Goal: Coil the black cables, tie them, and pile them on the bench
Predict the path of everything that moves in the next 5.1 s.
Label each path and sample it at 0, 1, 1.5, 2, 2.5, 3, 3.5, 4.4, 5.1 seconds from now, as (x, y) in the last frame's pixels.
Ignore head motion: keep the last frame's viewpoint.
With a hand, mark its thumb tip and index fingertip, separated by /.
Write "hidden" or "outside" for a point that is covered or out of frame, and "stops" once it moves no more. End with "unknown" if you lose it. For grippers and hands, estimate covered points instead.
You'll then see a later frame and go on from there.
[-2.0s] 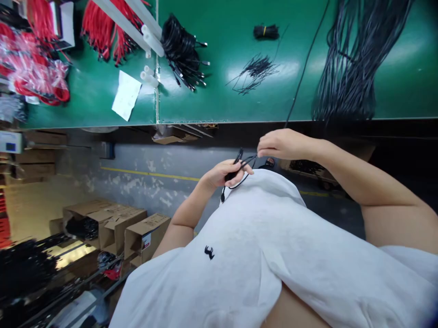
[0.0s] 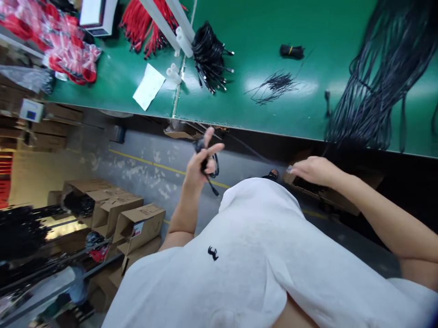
black cable: (208, 162) (211, 163) (192, 177) (179, 170) (232, 177) (233, 181) (226, 166) (235, 161) (237, 136)
left hand: (207, 149)/(212, 139) (188, 141)/(196, 130) (146, 164)/(170, 146) (174, 158)/(185, 152) (235, 180)/(241, 184) (239, 183)/(234, 194) (216, 165)/(223, 172) (232, 154)/(234, 163) (234, 130)/(237, 139)
right hand: (293, 167)/(298, 172) (289, 168)/(288, 172) (215, 144)/(214, 133) (256, 175)/(264, 179) (241, 167)/(247, 167) (233, 176)/(231, 176) (229, 159)/(233, 166) (234, 156)/(235, 153) (297, 83)/(297, 85)

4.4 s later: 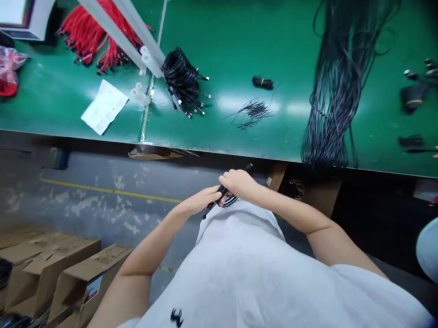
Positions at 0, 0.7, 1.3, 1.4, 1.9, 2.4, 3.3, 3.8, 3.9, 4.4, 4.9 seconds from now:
black cable: (227, 194) (226, 166) (238, 153) (245, 153) (224, 164) (212, 189) (213, 164) (219, 162) (220, 158) (211, 152) (217, 147)
black twist tie: hidden (267, 115) (249, 167) (247, 165) (224, 167) (212, 173) (208, 150) hidden hidden hidden hidden
left hand: (225, 191)/(226, 198) (222, 161)/(225, 169) (238, 144)/(236, 154) (247, 147)/(245, 157) (222, 164)/(223, 156) (216, 174)/(221, 171) (205, 154)/(209, 147) (215, 152)/(215, 152) (222, 159)/(219, 156) (216, 154)/(218, 156) (216, 152)/(216, 149)
right hand: (223, 186)/(224, 183) (270, 108)/(269, 110) (251, 165)/(249, 168) (242, 163)/(242, 167) (225, 167)/(226, 171) (215, 179)/(216, 176) (210, 150)/(217, 153) (218, 151)/(220, 152) (222, 153)/(223, 152) (218, 153)/(222, 153) (221, 148)/(223, 150)

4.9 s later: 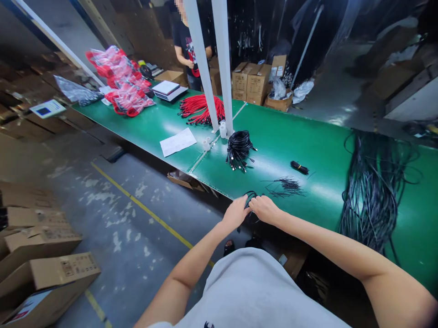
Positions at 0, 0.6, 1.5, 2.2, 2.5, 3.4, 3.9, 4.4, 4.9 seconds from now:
black cable: (250, 205) (260, 188) (256, 167) (236, 141) (242, 136) hidden hidden hidden hidden
black cable: hidden hidden hidden hidden hidden (317, 256) (333, 261) outside (324, 238)
black twist tie: hidden (264, 194) (245, 160) hidden hidden hidden hidden hidden hidden
left hand: (249, 209)/(250, 206) (261, 196)/(263, 196) (243, 160)/(248, 161) (230, 138)/(231, 134) (243, 138)/(241, 139) (273, 262)/(273, 262) (305, 309)/(308, 288) (326, 312)/(319, 319) (323, 224)/(326, 238)
right hand: (254, 207)/(254, 209) (265, 199)/(265, 206) (283, 171)/(270, 173) (257, 200)/(255, 204) (254, 220)/(251, 220) (308, 266)/(307, 266) (339, 280)/(324, 295) outside outside

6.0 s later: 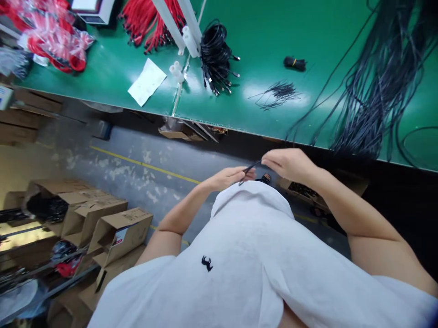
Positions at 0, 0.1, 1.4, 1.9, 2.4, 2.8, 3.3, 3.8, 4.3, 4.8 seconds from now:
black cable: (250, 169) (251, 171) (220, 156) (245, 162) (252, 158) (197, 135) (250, 159) (226, 153) (242, 163) (209, 149)
left hand: (244, 171)/(249, 170) (253, 178)/(261, 178) (211, 142)/(221, 136) (255, 161)/(257, 169) (243, 141)/(257, 145) (162, 117)/(170, 120) (256, 159)/(257, 162) (226, 140)/(236, 135) (245, 158)/(253, 168) (186, 129)/(194, 119)
right hand: (262, 166)/(262, 169) (266, 152)/(264, 155) (299, 149)/(294, 151) (282, 152)/(280, 157) (298, 127)/(292, 130) (301, 152)/(298, 158) (272, 148)/(265, 153) (304, 149)/(301, 153) (262, 140)/(256, 142) (285, 178)/(282, 180)

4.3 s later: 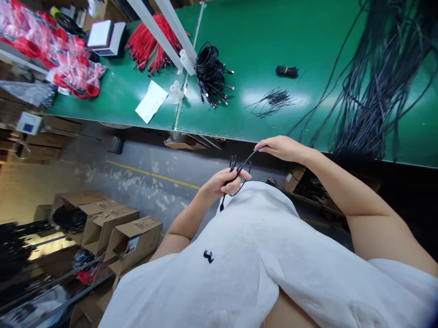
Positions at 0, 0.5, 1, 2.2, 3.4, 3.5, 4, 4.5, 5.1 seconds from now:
black cable: (238, 173) (206, 162) (241, 175) (232, 173) (216, 162) (214, 163) (244, 171) (245, 185) (226, 165)
left hand: (240, 170)/(248, 178) (183, 146)/(190, 136) (252, 181)/(259, 186) (219, 161)/(226, 173) (198, 151)/(206, 142) (212, 150)/(218, 143) (251, 175)/(256, 183) (248, 180)/(249, 190) (210, 154)/(217, 163)
right hand: (256, 149)/(252, 151) (284, 185)/(282, 186) (271, 181)/(275, 185) (289, 148)/(289, 156) (305, 162)/(302, 166) (296, 172)/(297, 175) (268, 175)/(266, 173) (244, 176)/(244, 177) (231, 159)/(235, 163)

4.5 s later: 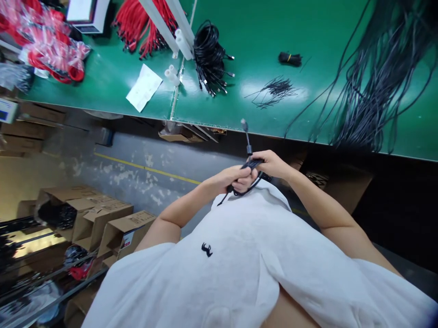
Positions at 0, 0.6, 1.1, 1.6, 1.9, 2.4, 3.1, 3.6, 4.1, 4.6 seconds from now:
black cable: (248, 174) (227, 155) (221, 153) (228, 138) (233, 125) (219, 133) (242, 111) (259, 122) (242, 123) (237, 136)
black twist tie: hidden hidden hidden hidden hidden (288, 103) (285, 104) (255, 125) (243, 127) (232, 123)
left hand: (253, 168)/(253, 179) (211, 143)/(218, 153) (208, 140)/(214, 148) (219, 119)/(226, 131) (227, 112)/(231, 124) (228, 137)/(225, 141) (240, 109)/(243, 120) (254, 109)/(253, 122) (242, 125)/(244, 119) (241, 117)/(240, 126)
right hand: (246, 166)/(246, 167) (232, 149)/(236, 153) (226, 140)/(227, 143) (227, 126)/(226, 128) (234, 126)/(234, 137) (289, 106)/(286, 106) (282, 105)/(284, 109) (253, 120)/(256, 128) (246, 128)/(247, 135) (240, 124)/(233, 128)

